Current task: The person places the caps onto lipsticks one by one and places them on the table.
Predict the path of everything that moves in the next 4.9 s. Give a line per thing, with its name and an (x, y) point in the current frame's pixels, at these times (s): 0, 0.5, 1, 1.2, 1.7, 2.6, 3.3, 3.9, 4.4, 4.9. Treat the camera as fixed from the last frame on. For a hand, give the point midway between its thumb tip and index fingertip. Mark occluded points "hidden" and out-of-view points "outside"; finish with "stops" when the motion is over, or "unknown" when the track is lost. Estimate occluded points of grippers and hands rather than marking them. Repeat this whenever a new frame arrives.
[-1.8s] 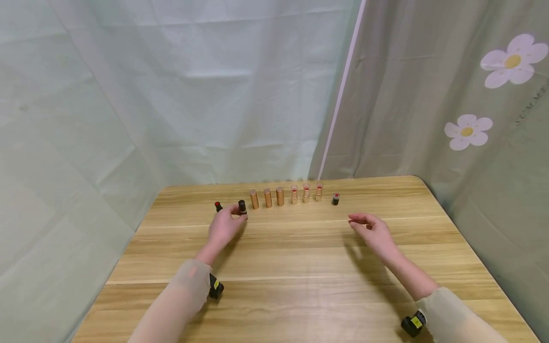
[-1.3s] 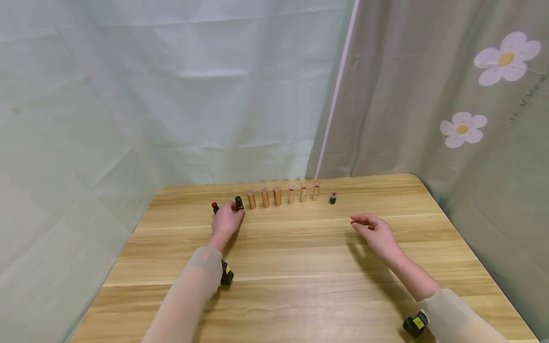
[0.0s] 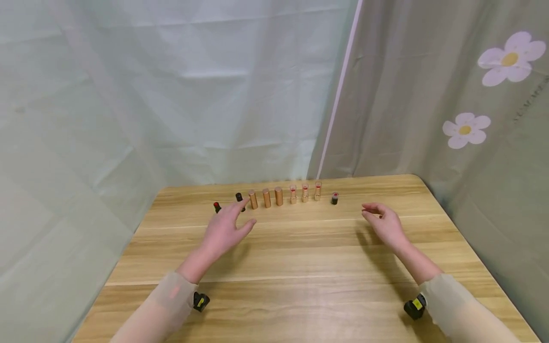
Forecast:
black patterned lipstick cap: (335, 198) (335, 198) (335, 198) (335, 199) (335, 198) (343, 207) (349, 218) stops
left hand: (243, 209) (263, 229) (285, 253) (286, 258) (286, 265) (272, 250) (219, 221) (203, 209) (209, 210) (207, 210)
right hand: (355, 208) (350, 198) (332, 197) (329, 197) (326, 198) (338, 205) (343, 218) stops

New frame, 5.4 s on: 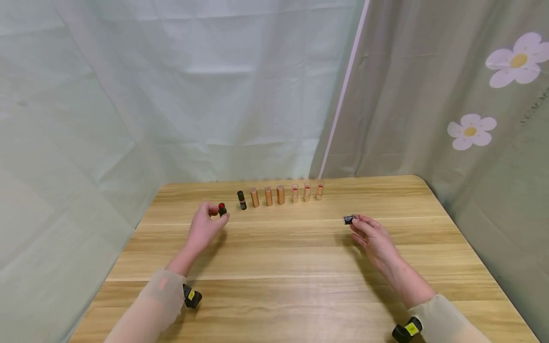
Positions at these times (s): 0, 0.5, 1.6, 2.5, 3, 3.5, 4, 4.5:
black lipstick with red tip: (223, 211) (236, 218) (280, 222) (296, 225) (297, 227) (297, 227) (298, 229) (291, 232)
black patterned lipstick cap: (350, 219) (350, 219) (335, 218) (314, 224) (309, 226) (309, 227) (309, 228) (301, 230)
left hand: (213, 214) (228, 222) (269, 224) (285, 228) (289, 230) (290, 231) (291, 234) (286, 234)
right hand: (346, 219) (346, 219) (329, 219) (308, 224) (302, 226) (302, 229) (302, 230) (297, 229)

